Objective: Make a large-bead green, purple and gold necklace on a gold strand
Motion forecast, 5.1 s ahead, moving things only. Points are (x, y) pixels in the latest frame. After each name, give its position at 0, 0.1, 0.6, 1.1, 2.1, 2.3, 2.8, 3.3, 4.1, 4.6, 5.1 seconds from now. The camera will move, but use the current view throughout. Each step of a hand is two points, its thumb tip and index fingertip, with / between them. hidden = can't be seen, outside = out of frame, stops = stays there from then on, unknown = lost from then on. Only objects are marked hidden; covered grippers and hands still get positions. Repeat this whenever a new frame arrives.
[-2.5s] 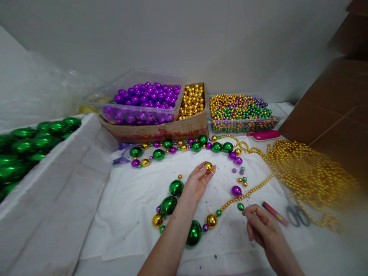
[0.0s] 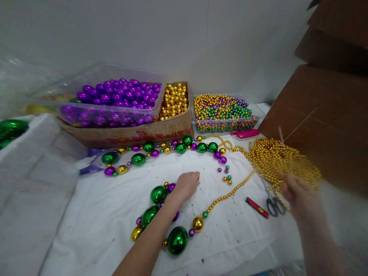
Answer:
long beading needle: (282, 159) (276, 163) (246, 172) (238, 176) (236, 171) (218, 182) (210, 191) (211, 193) (209, 177) hidden hidden
small purple bead: (219, 169) (219, 169) (219, 169) hidden hidden (200, 169) (193, 172) (195, 177) (239, 216) (213, 201) (193, 189)
left hand: (201, 183)/(200, 183) (202, 187)/(201, 183) (232, 180)/(238, 183) (226, 177)/(229, 173) (218, 169)/(218, 170) (199, 168)/(202, 167) (191, 172)/(194, 171) (195, 173)/(197, 173) (205, 173)/(208, 174) (214, 203)/(217, 203) (187, 179)/(190, 175)
right hand: (291, 174)/(281, 176) (278, 182)/(273, 182) (257, 190)/(249, 185) (251, 191)/(243, 187) (249, 193)/(240, 186) (235, 202)/(228, 196) (229, 212)/(222, 206) (226, 211)/(220, 207) (223, 185)/(221, 190) unknown

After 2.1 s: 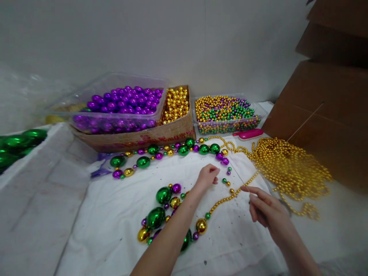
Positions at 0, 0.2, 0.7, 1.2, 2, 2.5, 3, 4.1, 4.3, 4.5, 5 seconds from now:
long beading needle: (237, 173) (219, 184) (212, 193) (212, 195) (209, 179) hidden hidden (219, 185) (210, 195) (208, 197) (203, 203)
unfinished large-bead necklace: (186, 238) (186, 238) (186, 238) (186, 238) (186, 238) (180, 237) (178, 242) stops
small purple bead: hidden (202, 171) (196, 174) (197, 178) (240, 218) (214, 203) (195, 191) stops
large green bead: (204, 150) (204, 150) (204, 150) (204, 150) (204, 150) (204, 150) (204, 150) (189, 164) (183, 173) (185, 177) (184, 177)
left hand: (220, 170)/(219, 171) (201, 170)/(204, 169) (193, 174)/(195, 173) (196, 175)/(199, 175) (205, 176)/(208, 176) (216, 205)/(219, 205) (189, 181)/(192, 177) (185, 160)/(190, 160) (177, 167)/(184, 167) (179, 172)/(188, 172) (181, 176)/(178, 173)
right hand: (249, 195)/(241, 188) (236, 204)/(230, 198) (229, 215)/(224, 208) (227, 214)/(222, 209) (222, 187)/(221, 192) unknown

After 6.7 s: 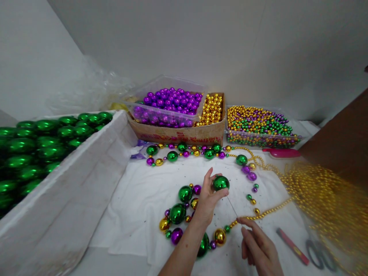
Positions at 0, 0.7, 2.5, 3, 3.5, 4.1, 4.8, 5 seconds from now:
long beading needle: (231, 205) (230, 177) hidden hidden hidden (300, 211) (287, 210) (286, 208)
large green bead: (221, 184) (239, 190) hidden (225, 192) stops
left hand: (228, 190)/(213, 170) (237, 180)/(242, 177) (237, 199)/(239, 196) (228, 199)/(233, 195) (233, 189)/(236, 180) (252, 184)/(255, 188) (250, 199)/(259, 196) (253, 199)/(259, 199)
right hand: (243, 227)/(237, 221) (240, 198)/(238, 185) unknown

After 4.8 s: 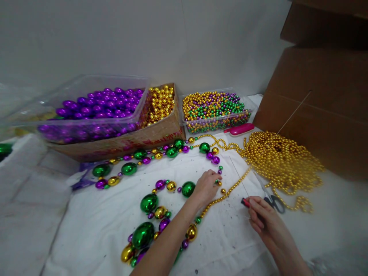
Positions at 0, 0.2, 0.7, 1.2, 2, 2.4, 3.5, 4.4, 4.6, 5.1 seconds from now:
long beading needle: (243, 186) (241, 184) (221, 192) (215, 191) (212, 187) (226, 171) (206, 195) (207, 196) (209, 197) (205, 184)
small gold bead: (220, 183) (219, 183) (203, 168) (199, 173) (219, 208) (224, 213) hidden hidden hidden hidden
medium purple bead: (210, 156) (210, 156) (210, 156) (210, 156) (210, 156) (206, 159) (194, 169) (197, 174) (199, 176) (213, 191)
left hand: (215, 186)/(223, 180) (218, 185)/(223, 183) (201, 169)/(204, 164) (197, 173)/(201, 167) (209, 177)/(212, 180) (215, 163)/(219, 157) (189, 171)/(191, 168) (193, 176)/(192, 171) (196, 179)/(195, 173) (198, 172)/(200, 175)
right hand: (250, 201)/(248, 202) (248, 201)/(246, 202) (235, 208)/(230, 207) (230, 211)/(228, 208) (217, 198)/(216, 197) (232, 194)/(231, 198) (219, 222)/(217, 220) (218, 220)/(217, 218) (219, 218)/(217, 215) (215, 205)/(215, 194)

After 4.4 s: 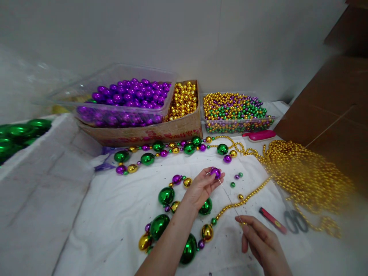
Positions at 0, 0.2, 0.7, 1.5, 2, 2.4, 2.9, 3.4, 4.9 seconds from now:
long beading needle: (228, 198) (230, 199) (227, 186) (242, 178) (238, 188) (233, 193) (234, 194) (236, 183) (227, 195)
small gold bead: hidden hidden hidden (243, 222) (239, 224) (238, 226) (237, 226) (237, 226) (231, 230)
medium purple bead: (216, 173) (218, 176) (231, 194) (238, 214) (246, 218) (246, 224) (245, 224) (235, 215) (239, 233)
small green bead: (232, 185) (232, 185) (232, 185) (232, 185) (224, 174) (219, 171) (220, 172) (239, 191) (237, 215)
medium gold bead: (233, 153) (233, 153) (233, 153) (233, 153) (233, 153) (233, 153) (233, 153) (233, 153) (210, 172)
left hand: (216, 175)/(215, 170) (220, 178)/(217, 172) (223, 172)/(224, 175) (231, 173)/(232, 172) (227, 175)/(228, 173) (219, 172)/(221, 169) (220, 172)/(221, 169) (230, 180)/(232, 173) (207, 170)/(211, 167)
right hand: (242, 224)/(236, 221) (242, 222)/(236, 219) (235, 208)/(234, 197) (246, 194)/(243, 197) (250, 209)/(244, 207) (247, 215)/(241, 214) (247, 215)/(242, 215) (243, 202)/(242, 208) (240, 225)/(239, 232)

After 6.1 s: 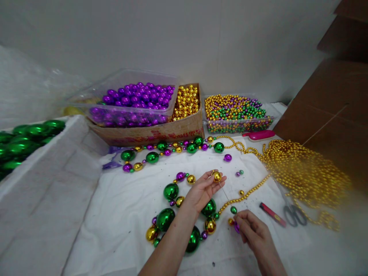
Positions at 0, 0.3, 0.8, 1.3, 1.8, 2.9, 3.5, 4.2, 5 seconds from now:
long beading needle: (227, 197) (228, 192) (223, 169) (258, 174) (233, 184) (226, 193) (231, 180) (225, 191) (228, 195)
medium purple bead: (237, 226) (236, 223) (231, 207) (237, 210) (232, 212) (231, 213) (231, 212) (231, 214) (232, 215)
small green bead: (233, 209) (231, 198) (237, 202) (244, 206) (238, 210) (239, 213) (238, 209) hidden hidden
medium gold bead: (217, 176) (223, 181) (236, 194) (250, 209) (242, 217) (241, 225) (241, 218) (240, 226) (244, 231)
small purple bead: (237, 174) (237, 174) (237, 174) (230, 171) (221, 168) (211, 170) (240, 200) (236, 212) (240, 213)
large green bead: (219, 147) (219, 147) (219, 147) (219, 147) (219, 147) (219, 147) (219, 147) (210, 167) (210, 173)
left hand: (215, 178)/(216, 173) (222, 180)/(223, 177) (218, 158)/(223, 159) (238, 174)/(239, 171) (221, 168)/(224, 168) (210, 169)/(216, 169) (223, 167)/(225, 165) (203, 159)/(211, 165) (208, 170)/(208, 166)
right hand: (236, 217)/(235, 226) (233, 204)/(233, 207) (230, 184)/(227, 175) (260, 197)/(256, 198) (243, 206)/(240, 215) (238, 216)/(238, 226) (241, 205)/(239, 214) (240, 217)/(236, 226) (243, 220)/(240, 229)

